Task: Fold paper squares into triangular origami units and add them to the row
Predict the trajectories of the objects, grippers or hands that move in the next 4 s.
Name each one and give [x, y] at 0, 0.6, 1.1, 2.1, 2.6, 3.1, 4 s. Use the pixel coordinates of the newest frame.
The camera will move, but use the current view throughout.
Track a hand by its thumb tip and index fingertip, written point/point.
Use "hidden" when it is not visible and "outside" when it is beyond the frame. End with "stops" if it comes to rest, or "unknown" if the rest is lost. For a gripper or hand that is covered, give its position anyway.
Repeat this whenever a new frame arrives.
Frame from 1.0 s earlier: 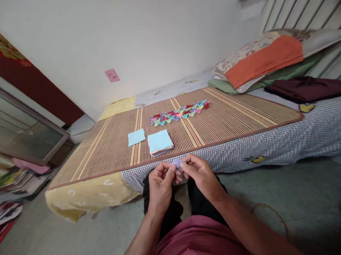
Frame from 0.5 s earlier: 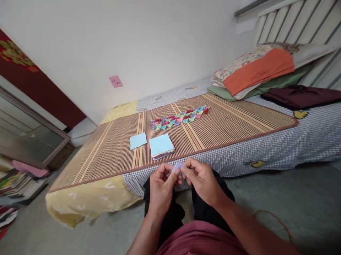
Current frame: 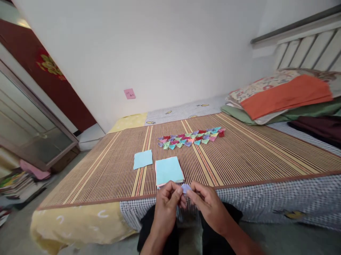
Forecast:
purple origami unit: [185, 188] [170, 145] [164, 148] [167, 147] [168, 148] [170, 146] [173, 148]
left hand: [183, 186]/[183, 197] [168, 143]/[169, 149] [161, 146]/[162, 146] [167, 146]/[166, 149] [168, 147]/[168, 148] [168, 148]/[170, 147] [171, 147]/[169, 149]
right hand: [186, 188]/[191, 202] [170, 147]/[171, 155] [165, 149]/[167, 154] [170, 145]/[170, 148] [171, 144]/[171, 147] [173, 146]/[171, 146] [175, 143]/[174, 146]

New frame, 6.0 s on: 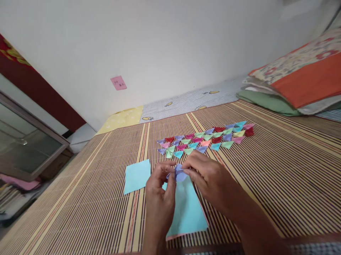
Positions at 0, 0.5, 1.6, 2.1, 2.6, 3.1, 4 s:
left hand: [174, 171]/[176, 174] [181, 176]/[185, 174] [174, 172]/[178, 175] [176, 171]/[180, 174] [176, 173]/[182, 173] [175, 171]/[179, 172] [173, 173]/[179, 171]
right hand: [186, 167]/[185, 176] [188, 165]/[185, 173] [190, 163]/[188, 169] [188, 165]/[183, 168] [190, 163]/[181, 159] [187, 167]/[180, 168] [181, 167]/[175, 163]

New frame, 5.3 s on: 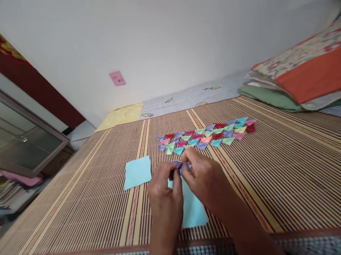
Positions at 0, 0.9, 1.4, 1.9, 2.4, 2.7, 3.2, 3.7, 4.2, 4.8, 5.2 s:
purple origami unit: [180, 167] [176, 169] [173, 173] [177, 173] [174, 172] [175, 173] [174, 176] [176, 174] [175, 175] [176, 177] [175, 174]
left hand: [177, 169]/[182, 168] [174, 167]/[178, 167] [174, 169]/[178, 175] [177, 171]/[183, 168] [162, 158]/[176, 155] [165, 162]/[176, 159] [167, 163]/[177, 160] [168, 163]/[176, 161] [168, 164]/[176, 161] [168, 163]/[179, 156] [164, 162]/[177, 157]
right hand: [187, 163]/[184, 166] [188, 165]/[180, 169] [185, 171]/[181, 179] [187, 171]/[182, 174] [185, 169]/[180, 172] [181, 171]/[174, 172] [178, 171]/[176, 175] [184, 172]/[178, 173] [178, 167]/[178, 175] [175, 171]/[176, 176] [183, 166]/[180, 168]

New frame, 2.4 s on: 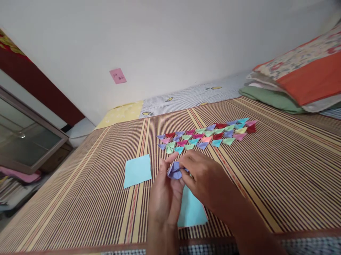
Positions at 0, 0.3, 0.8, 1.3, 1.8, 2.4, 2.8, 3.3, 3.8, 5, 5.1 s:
purple origami unit: [175, 171] [176, 172] [174, 175] [176, 173] [175, 174] [176, 176] [175, 173] [172, 174] [248, 137] [250, 134] [250, 134]
left hand: [163, 156]/[177, 154] [165, 160]/[177, 158] [168, 162]/[178, 159] [168, 162]/[177, 159] [168, 163]/[177, 160] [168, 162]/[179, 155] [165, 161]/[177, 156] [163, 162]/[172, 158] [156, 161]/[158, 154] [161, 162]/[160, 155] [161, 162]/[160, 156]
right hand: [185, 168]/[181, 171] [181, 170]/[175, 171] [178, 170]/[176, 174] [185, 171]/[179, 172] [179, 166]/[179, 174] [176, 170]/[176, 175] [184, 165]/[180, 167] [178, 165]/[177, 172] [247, 132]/[248, 134] unknown

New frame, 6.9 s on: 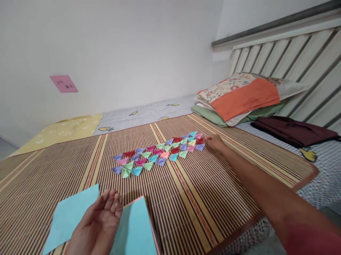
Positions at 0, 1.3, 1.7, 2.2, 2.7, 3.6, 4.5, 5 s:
light blue paper sheet: [71, 215] [71, 215] [74, 213] [96, 202] [127, 211] [133, 195] [124, 203] [129, 218]
left hand: [106, 199]/[105, 191] outside outside outside/[20, 224] [112, 215]/[117, 208] [101, 204]/[104, 199] [102, 205]/[103, 212] [94, 212]/[99, 220]
right hand: [202, 140]/[204, 138] [88, 235]/[83, 230] [60, 240]/[63, 229] [113, 179]/[115, 178] [140, 179]/[142, 177] [148, 176]/[148, 173] [141, 185]/[148, 189] [147, 189]/[145, 198]

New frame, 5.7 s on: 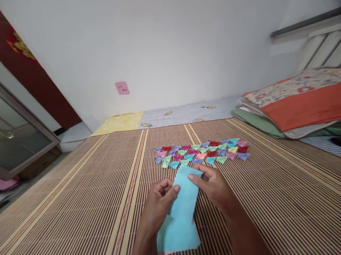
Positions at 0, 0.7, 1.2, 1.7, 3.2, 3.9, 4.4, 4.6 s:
light blue paper sheet: [185, 193] [170, 175] [168, 174] [170, 171] [182, 185] [176, 176] stops
left hand: [182, 186]/[179, 193] [167, 174]/[168, 175] [170, 174]/[170, 185] [176, 177]/[177, 179] [177, 178]/[176, 182] [178, 179]/[180, 181] stops
right hand: [187, 176]/[190, 181] [185, 176]/[187, 180] [193, 178]/[184, 169] [186, 171]/[191, 179] [192, 188]/[187, 189] [188, 176]/[193, 184] [198, 172]/[201, 174] [199, 172]/[200, 174]

